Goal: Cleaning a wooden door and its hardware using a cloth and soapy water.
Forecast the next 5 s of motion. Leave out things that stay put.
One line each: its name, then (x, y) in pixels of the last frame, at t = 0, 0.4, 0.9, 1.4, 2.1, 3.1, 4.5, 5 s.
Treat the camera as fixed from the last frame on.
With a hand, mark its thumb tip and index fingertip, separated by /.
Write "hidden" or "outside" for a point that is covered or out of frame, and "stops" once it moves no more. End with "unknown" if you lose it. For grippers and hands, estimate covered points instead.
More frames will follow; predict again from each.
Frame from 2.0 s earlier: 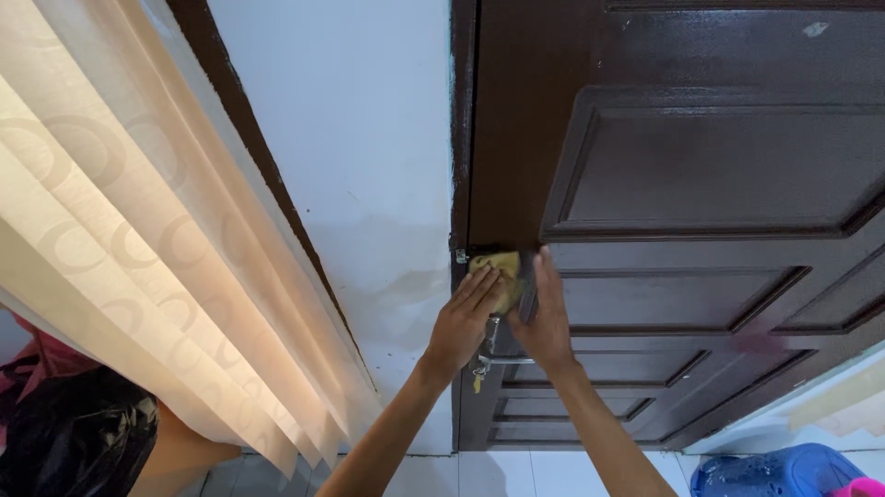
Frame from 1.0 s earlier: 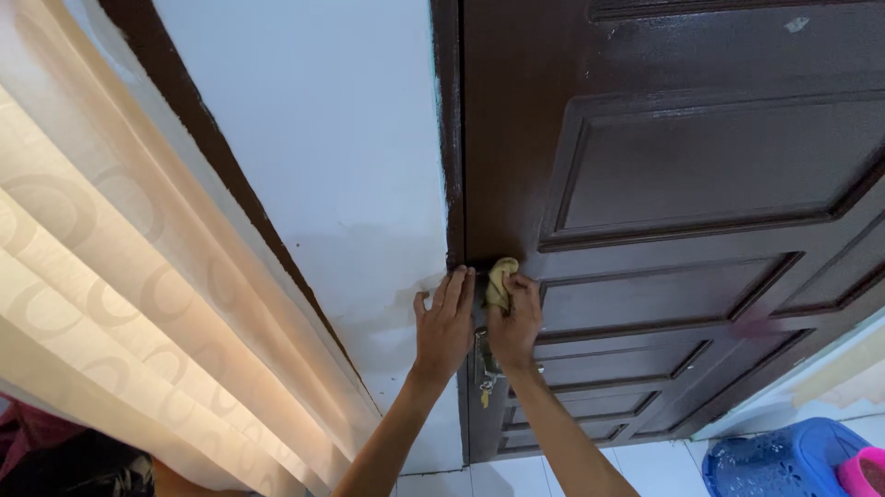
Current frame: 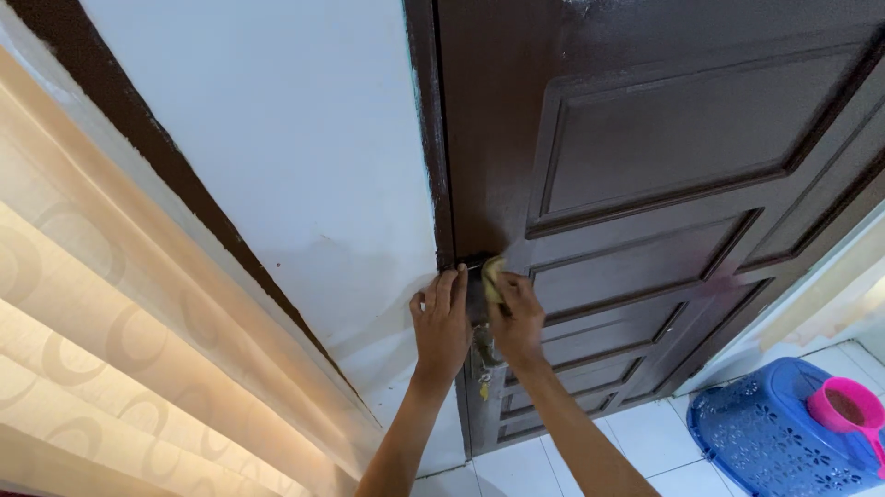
yellow cleaning cloth: (494, 282) (482, 305) (485, 286) (516, 283) (449, 279) (465, 280) (500, 270) (498, 243)
left hand: (461, 310)/(461, 267) (456, 305)/(458, 269) (458, 310)/(458, 268) (457, 318)/(457, 272) (475, 331)/(461, 296) (469, 332)/(450, 282) (480, 325)/(470, 274) (482, 325)/(470, 269)
right hand: (495, 297)/(497, 274) (487, 321)/(483, 299) (494, 307)/(487, 282) (520, 297)/(518, 271) (467, 301)/(452, 273) (487, 300)/(469, 272) (503, 286)/(498, 266) (503, 267)/(500, 238)

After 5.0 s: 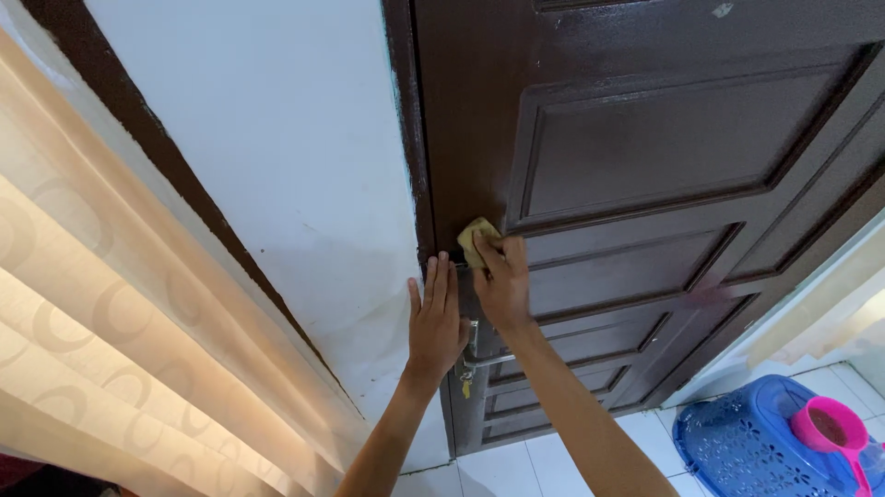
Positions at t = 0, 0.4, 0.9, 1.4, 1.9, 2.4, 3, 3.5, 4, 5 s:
yellow cleaning cloth: (477, 240) (466, 306) (464, 278) (457, 308) (477, 317) (468, 318) (484, 317) (474, 318) (460, 319) (460, 318)
left hand: (460, 320)/(450, 264) (445, 341)/(443, 303) (446, 357)/(432, 309) (439, 350)/(434, 309) (451, 366)/(452, 322) (446, 360)/(447, 319) (448, 360)/(451, 321) (460, 366)/(453, 322) (460, 373)/(456, 333) (458, 371)/(454, 329)
right hand: (481, 264)/(478, 236) (470, 318)/(465, 303) (471, 290)/(462, 271) (455, 327)/(446, 310) (488, 340)/(473, 314) (476, 336)/(465, 317) (488, 336)/(478, 312) (488, 336)/(478, 314) (472, 339)/(460, 317) (474, 336)/(461, 318)

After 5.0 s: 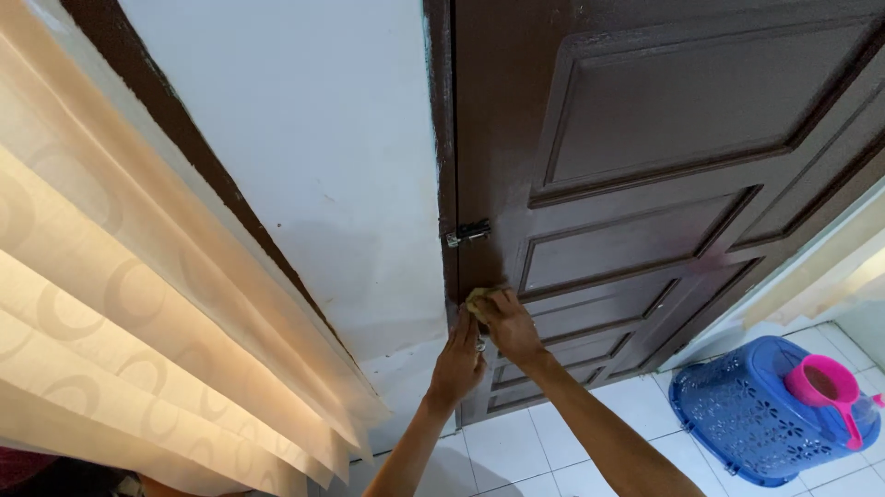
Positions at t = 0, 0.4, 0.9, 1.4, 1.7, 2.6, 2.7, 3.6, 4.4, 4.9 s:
left hand: (476, 355)/(471, 312) (472, 357)/(470, 313) (472, 358)/(469, 315) (475, 356)/(472, 320) (475, 358)/(472, 313) (479, 358)/(479, 319) (480, 359)/(481, 327) (479, 356)/(475, 313) (479, 357)/(477, 315) (479, 359)/(481, 332)
right hand: (492, 319)/(478, 301) (497, 318)/(483, 299) (489, 318)/(479, 304) (470, 319)/(458, 305) (499, 317)/(486, 296) (478, 315)/(468, 303) (474, 320)/(466, 306) (503, 319)/(489, 299) (501, 314)/(488, 296) (479, 325)/(464, 310)

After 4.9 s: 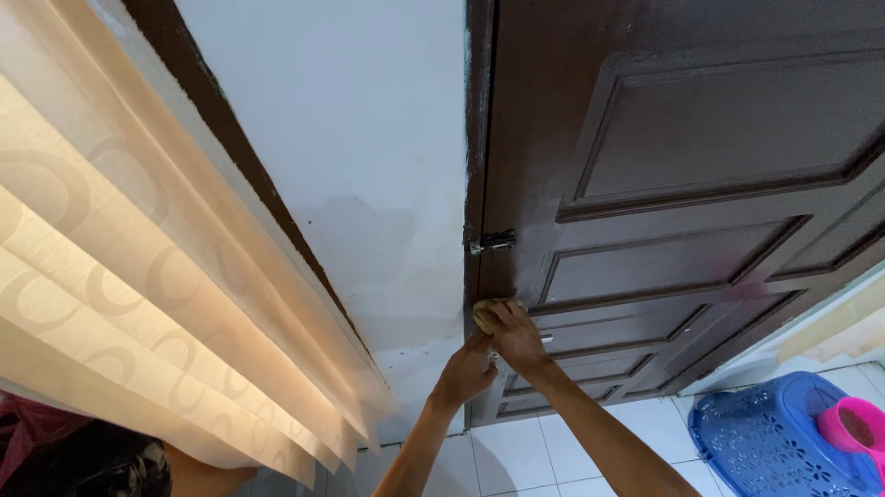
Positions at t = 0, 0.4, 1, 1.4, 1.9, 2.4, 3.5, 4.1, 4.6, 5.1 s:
yellow cleaning cloth: (484, 313) (507, 314) (518, 325) (509, 317) (513, 329) (512, 323) (514, 316) (511, 313) (505, 309) (503, 321)
left hand: (490, 365)/(494, 338) (492, 356)/(489, 315) (490, 352)/(492, 307) (492, 350)/(493, 312) (492, 349)/(492, 305) (496, 346)/(489, 305) (498, 336)/(490, 307) (491, 346)/(488, 316) (493, 332)/(494, 324) (492, 328)/(489, 329)
right hand: (493, 331)/(479, 314) (508, 321)/(510, 304) (519, 327)/(518, 315) (513, 328)/(509, 316) (514, 338)/(512, 330) (515, 331)/(513, 324) (518, 327)/(516, 314) (514, 323)/(514, 312) (509, 323)/(510, 307) (503, 335)/(502, 321)

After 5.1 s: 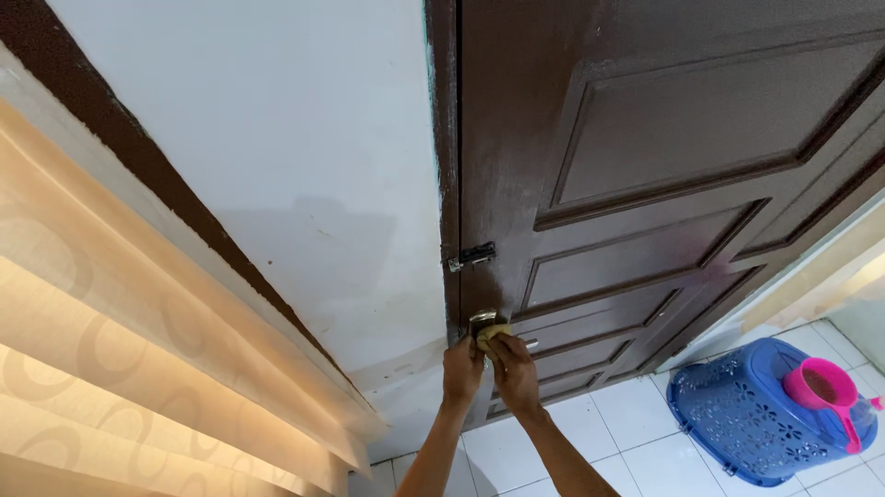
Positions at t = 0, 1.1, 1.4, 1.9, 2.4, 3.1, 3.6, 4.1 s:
yellow cleaning cloth: (492, 337) (483, 327) (492, 339) (494, 335) (489, 342) (482, 357) (485, 337) (491, 349)
right hand: (494, 352)/(491, 338) (483, 342)/(485, 327) (496, 358)/(492, 343) (494, 347)/(494, 335) (490, 356)/(487, 344) (487, 371)/(485, 356) (485, 355)/(486, 339) (497, 368)/(488, 349)

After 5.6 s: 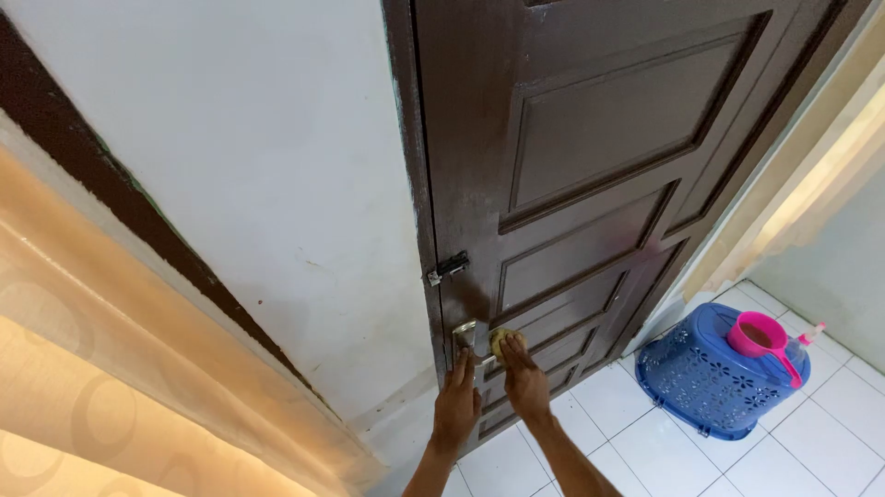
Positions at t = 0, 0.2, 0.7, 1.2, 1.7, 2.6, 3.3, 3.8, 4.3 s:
yellow cleaning cloth: (502, 342) (488, 351) (498, 342) (499, 345) (500, 341) (496, 337) (474, 352) (484, 347) (490, 342)
right hand: (510, 363)/(502, 340) (493, 374)/(486, 351) (504, 362)/(495, 339) (513, 369)/(501, 343) (509, 366)/(496, 338) (511, 355)/(500, 332) (484, 360)/(481, 349) (487, 363)/(477, 352) (484, 347)/(483, 353)

